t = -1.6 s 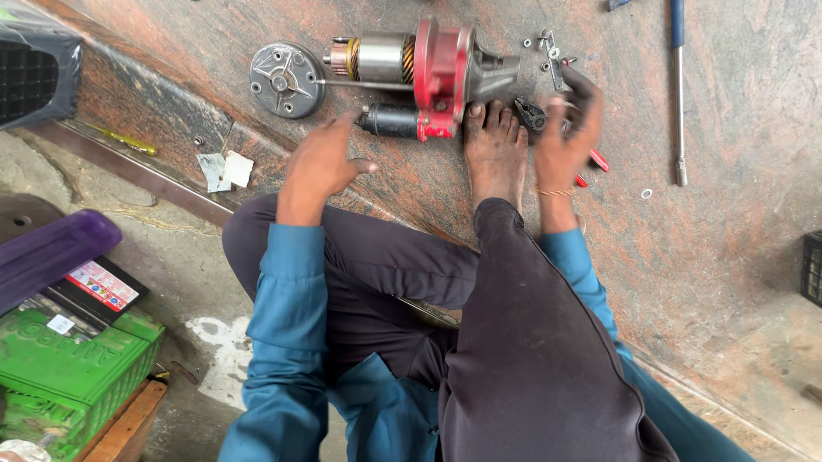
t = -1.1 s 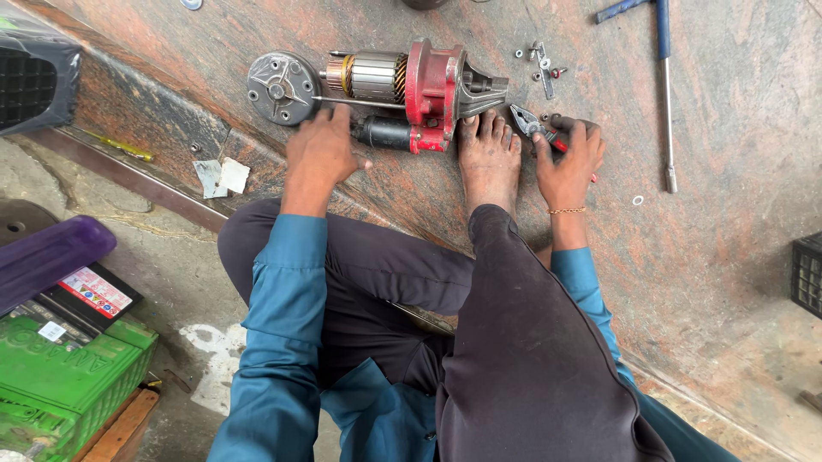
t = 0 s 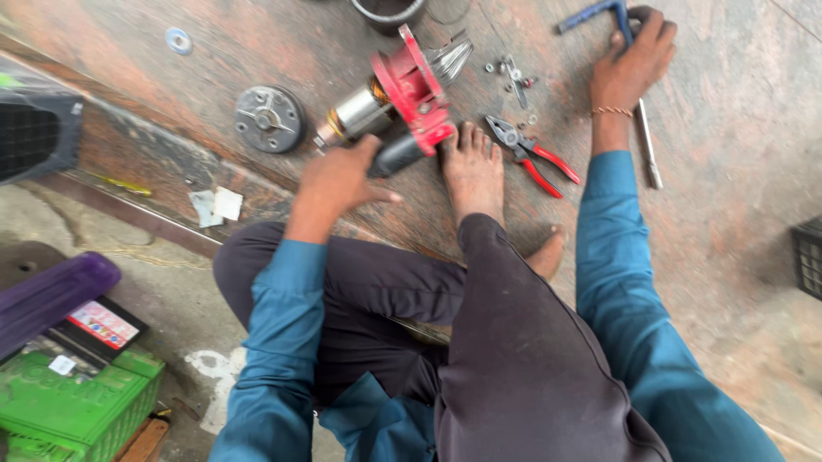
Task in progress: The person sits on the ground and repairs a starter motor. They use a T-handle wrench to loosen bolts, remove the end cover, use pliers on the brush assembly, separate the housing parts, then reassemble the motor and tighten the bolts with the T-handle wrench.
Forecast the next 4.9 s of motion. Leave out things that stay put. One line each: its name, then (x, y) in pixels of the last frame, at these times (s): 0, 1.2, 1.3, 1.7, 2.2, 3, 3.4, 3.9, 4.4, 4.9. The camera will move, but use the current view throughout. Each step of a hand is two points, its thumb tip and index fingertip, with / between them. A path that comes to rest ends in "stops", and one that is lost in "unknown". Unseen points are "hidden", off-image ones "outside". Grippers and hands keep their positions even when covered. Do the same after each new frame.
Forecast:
red and silver starter motor: (405, 100) (382, 120) (379, 118) (380, 117) (386, 117) (383, 118) (384, 116) (386, 115) (385, 114) (384, 107)
blue T-handle socket wrench: (636, 80) (739, 128) (740, 142) (567, 154) (558, 143) (535, 176) (527, 191) (524, 206) (521, 201) (525, 165)
left hand: (397, 202)/(370, 146) (352, 148)/(324, 135) (363, 152)/(330, 118) (379, 145)/(340, 93) (388, 147)/(349, 113) (388, 157)/(346, 98) (385, 154)/(348, 97) (386, 154)/(349, 101) (381, 151)/(346, 102) (383, 143)/(352, 105)
right hand: (621, 23)/outside (796, 107)/outside (803, 131)/outside (630, 163)/(665, 143) (603, 158)/(635, 146) (686, 201)/(583, 164) (572, 219)/(553, 180) (553, 237)/(534, 212) (544, 243)/(531, 199) (577, 217)/(530, 159)

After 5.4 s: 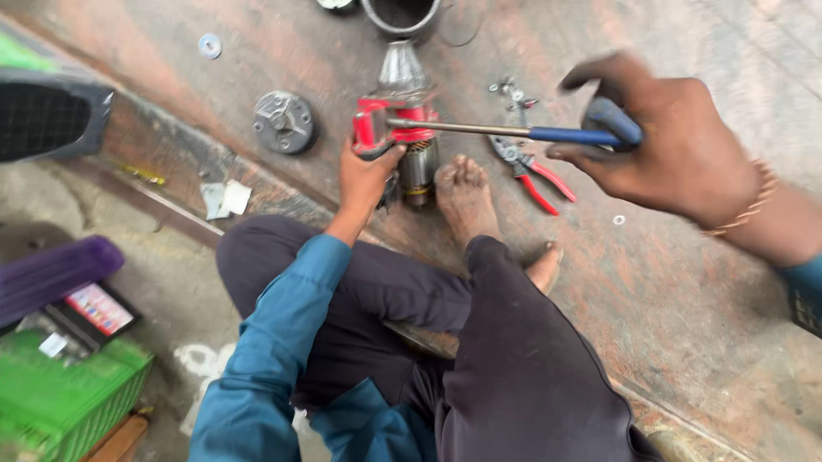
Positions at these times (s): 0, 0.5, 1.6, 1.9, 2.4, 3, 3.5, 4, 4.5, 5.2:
red and silver starter motor: (401, 121) (404, 124) (398, 122) (398, 121) (402, 122) (399, 122) (395, 121) (396, 116) (386, 101) (386, 101)
blue T-handle socket wrench: (530, 132) (543, 117) (527, 150) (542, 114) (550, 157) (554, 138) (559, 155) (587, 121) (594, 122) (606, 122)
left hand: (403, 142)/(379, 121) (408, 152)/(379, 134) (410, 149)/(386, 132) (411, 149)/(385, 132) (410, 146)/(389, 133) (409, 146)/(385, 135) (415, 145)/(390, 133) (428, 145)/(361, 111) (449, 141)/(460, 103) (485, 122)/(493, 106)
right hand: (560, 148)/(579, 77) (601, 134)/(635, 94) (697, 250)/(608, 200) (680, 171)/(725, 69) (612, 189)/(619, 169) (632, 230)/(665, 155) (693, 150)/(643, 181) (708, 136)/(666, 101) (709, 168)/(736, 111) (673, 110)/(652, 92)

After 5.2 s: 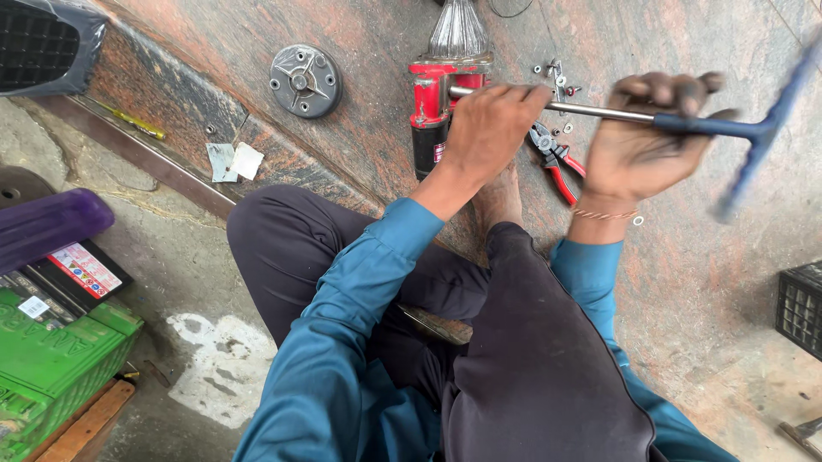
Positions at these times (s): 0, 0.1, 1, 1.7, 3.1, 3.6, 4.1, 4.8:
blue T-handle socket wrench: (655, 119) (653, 117) (655, 116) (648, 98) (662, 94) (662, 109) (666, 92) (663, 97)
left hand: (528, 104)/(540, 88) (524, 95)/(535, 78) (487, 99)/(508, 87) (496, 95)/(509, 81) (493, 101)/(511, 82) (500, 80)/(508, 61) (464, 51)/(477, 33) (506, 105)/(528, 72)
right hand: (728, 114)/(714, 93) (692, 127)/(676, 97) (676, 122)/(714, 84) (746, 137)/(737, 92) (774, 75)/(770, 59) (801, 77)/(755, 109) (726, 97)/(751, 74) (751, 139)/(770, 80)

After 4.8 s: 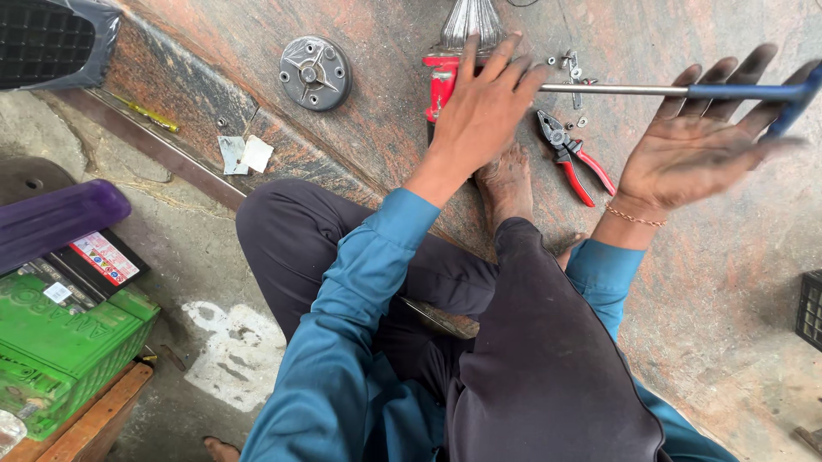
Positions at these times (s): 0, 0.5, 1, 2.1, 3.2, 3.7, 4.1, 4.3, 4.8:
blue T-handle socket wrench: (687, 91) (680, 93) (679, 97) (682, 89) (678, 101) (690, 108) (678, 112) (681, 113) (685, 103)
left hand: (518, 99)/(542, 64) (503, 94)/(524, 70) (510, 100)/(525, 76) (499, 88)/(523, 62) (496, 80)/(520, 54) (467, 43)/(459, 30) (403, 28)/(406, 9) (411, 26)/(420, 14) (430, 21)/(441, 16)
right hand: (783, 139)/(807, 73) (783, 75)/(784, 54) (815, 54)/(779, 93) (791, 90)/(771, 52) (731, 89)/(750, 65) (764, 122)/(769, 108) (745, 123)/(747, 117) (747, 124)/(751, 116) (755, 119)/(767, 106)

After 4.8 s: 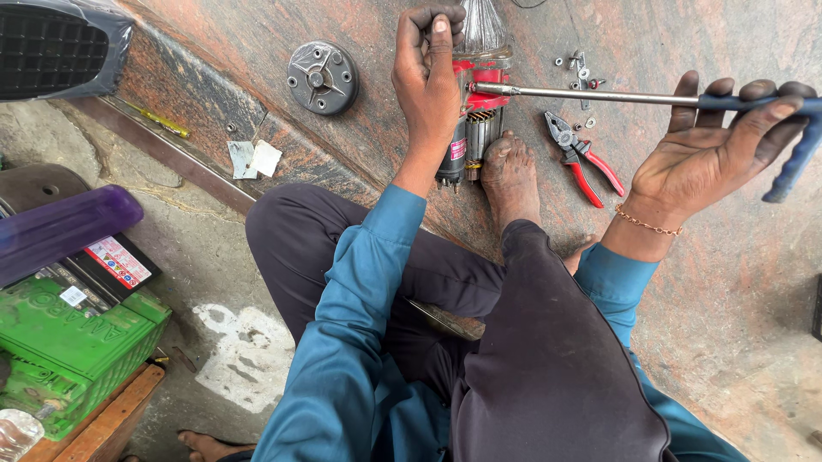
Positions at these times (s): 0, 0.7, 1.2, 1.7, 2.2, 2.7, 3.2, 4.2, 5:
blue T-handle socket wrench: (699, 101) (698, 90) (695, 94) (688, 98) (679, 131) (701, 90) (706, 85) (675, 111) (712, 136)
left hand: (441, 23)/(452, 18) (444, 26)/(454, 21) (445, 24)/(454, 19) (428, 21)/(436, 16) (477, 111)/(427, 42) (480, 109)/(435, 56) (482, 107)/(444, 54) (480, 109)/(473, 79) (486, 112)/(483, 73)
right hand: (771, 117)/(783, 103) (797, 115)/(795, 91) outside/(777, 129) (806, 82)/(800, 63) (812, 144)/(770, 163) (757, 108)/(795, 79) (736, 106)/(793, 72) (698, 97)/(694, 92) (739, 130)/(737, 127)

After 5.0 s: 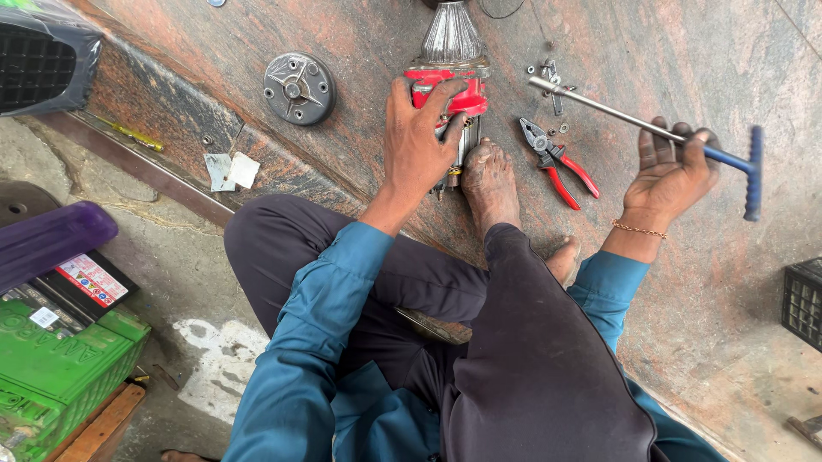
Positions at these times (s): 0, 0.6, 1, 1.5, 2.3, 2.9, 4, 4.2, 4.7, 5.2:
blue T-handle socket wrench: (678, 139) (687, 135) (630, 124) (639, 127) (659, 117) (661, 124) (664, 151) (643, 146) (630, 135) (630, 135)
small dark bolt: hidden hidden hidden hidden hidden (419, 91) (383, 58) (479, 99) (563, 83) (563, 83)
left hand: (463, 119)/(458, 82) (397, 88)/(404, 70) (398, 88)/(406, 72) (409, 87)/(413, 71) (420, 88)/(424, 68) (412, 90)/(401, 69) (395, 68)/(393, 51) (481, 109)/(480, 88) (497, 141)/(477, 87) (471, 136)/(435, 118)
right hand: (702, 132)/(700, 129) (733, 133)/(725, 129) (644, 112)/(643, 115) (666, 120)/(660, 120) (678, 109)/(676, 103) (685, 120)/(683, 115) (708, 148)/(689, 136) (670, 140)/(642, 126) (586, 130)/(587, 122) (526, 165)/(554, 124)

